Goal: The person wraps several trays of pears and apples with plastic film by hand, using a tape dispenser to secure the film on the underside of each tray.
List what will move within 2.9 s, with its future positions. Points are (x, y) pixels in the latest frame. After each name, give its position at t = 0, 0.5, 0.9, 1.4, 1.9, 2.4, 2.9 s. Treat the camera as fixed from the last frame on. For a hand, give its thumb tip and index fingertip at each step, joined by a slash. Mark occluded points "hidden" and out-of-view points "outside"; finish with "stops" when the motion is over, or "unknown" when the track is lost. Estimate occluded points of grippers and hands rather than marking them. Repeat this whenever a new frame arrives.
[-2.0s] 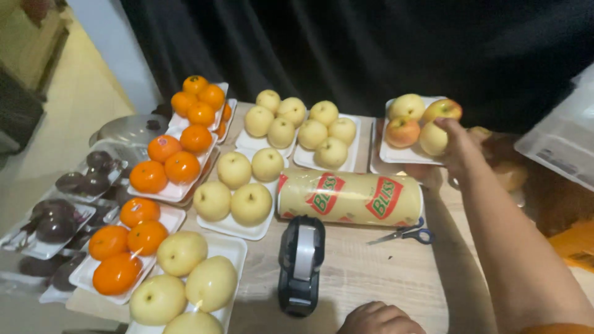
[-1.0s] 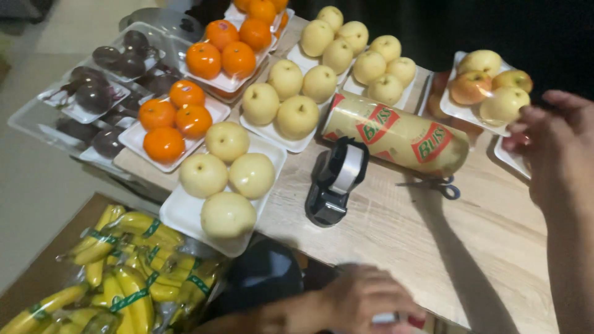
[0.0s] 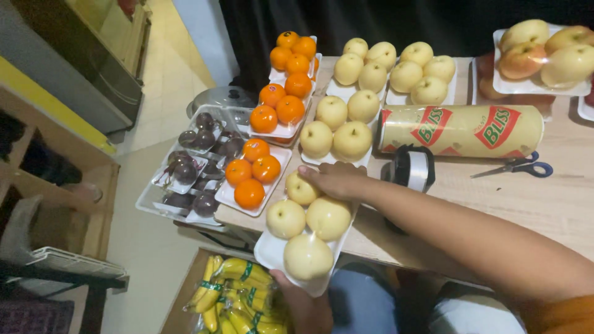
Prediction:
wrapped tray of four large pears: (306, 227) (315, 275) (461, 328) outside outside outside outside
right hand: (298, 167)/(318, 176) (352, 220)/(341, 230) (566, 287)/(481, 279) outside outside outside outside

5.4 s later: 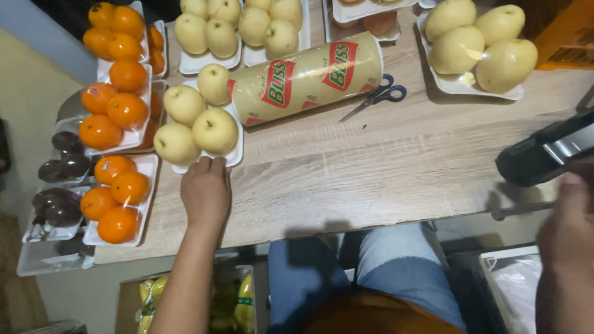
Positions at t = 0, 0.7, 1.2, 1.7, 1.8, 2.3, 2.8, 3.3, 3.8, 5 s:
black tape dispenser: (552, 150) (482, 181) stops
Bliss plastic film roll: (306, 79) (306, 79) (304, 87) (345, 121) (340, 149) (323, 200) (327, 197) (328, 198) (327, 198) (326, 193)
white tray of four yellow pears: (200, 121) (215, 172) (205, 162) (183, 149) (188, 147) stops
blue-handled scissors: (375, 97) (388, 86) stops
left hand: (228, 171)/(222, 170) (255, 217)/(252, 208) (233, 209)/(240, 201) (217, 196)/(211, 182) (231, 214)/(213, 197) (271, 210)/(267, 195) (270, 215)/(268, 214) (258, 210)/(260, 206) (246, 193)/(248, 199) (278, 186)/(281, 195)
right hand: (575, 179)/(561, 167) (365, 125)/(377, 121) (371, 53)/(384, 63) (442, 89)/(449, 89) (433, 120)/(428, 107) (420, 161)/(414, 160) (293, 196)/(290, 187) (284, 197)/(290, 187) (288, 194)/(297, 193) (361, 165)/(368, 164)

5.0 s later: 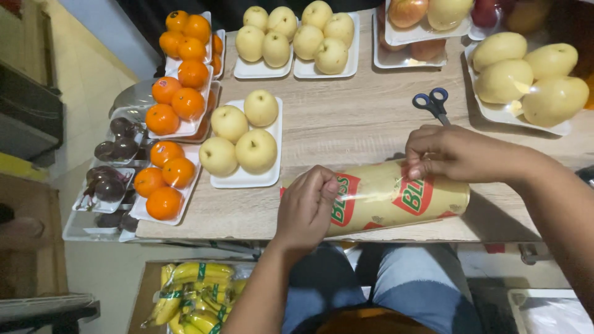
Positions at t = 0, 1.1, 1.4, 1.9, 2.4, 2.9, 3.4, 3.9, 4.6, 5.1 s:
Bliss plastic film roll: (376, 196) (376, 204) (388, 202) (398, 221) (381, 196) (358, 205) (335, 198) (325, 198) (337, 198) (345, 198)
white tray of four yellow pears: (242, 140) (242, 140) (242, 140) (242, 140) (242, 140) (242, 140) (242, 140) (246, 143) (234, 142) (228, 142)
left hand: (333, 181)/(332, 192) (388, 241)/(374, 236) (368, 197)/(371, 205) (406, 191)/(362, 172) (401, 189)/(395, 176) (389, 228)/(398, 227) (367, 233)/(382, 239) (360, 234)/(367, 238) (373, 238)/(382, 240) (382, 237)/(407, 234)
right hand: (410, 175)/(416, 175) (399, 206)/(375, 166) (411, 203)/(398, 168) (423, 191)/(408, 182) (412, 163)/(401, 170) (299, 114)/(304, 123) (265, 78)/(294, 78) (266, 112)/(276, 96) (254, 97)/(266, 107) (242, 97)/(260, 108)

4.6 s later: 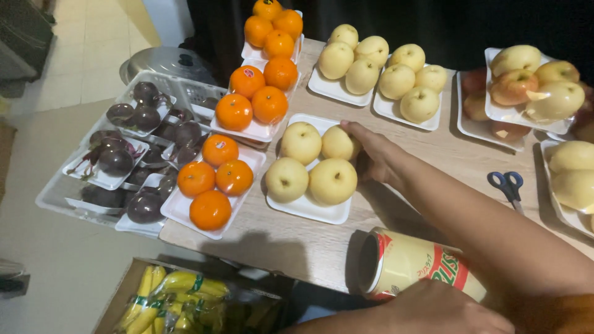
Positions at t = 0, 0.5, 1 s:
right hand: (341, 122)/(341, 134) (335, 121)/(334, 133) (331, 114)/(334, 134)

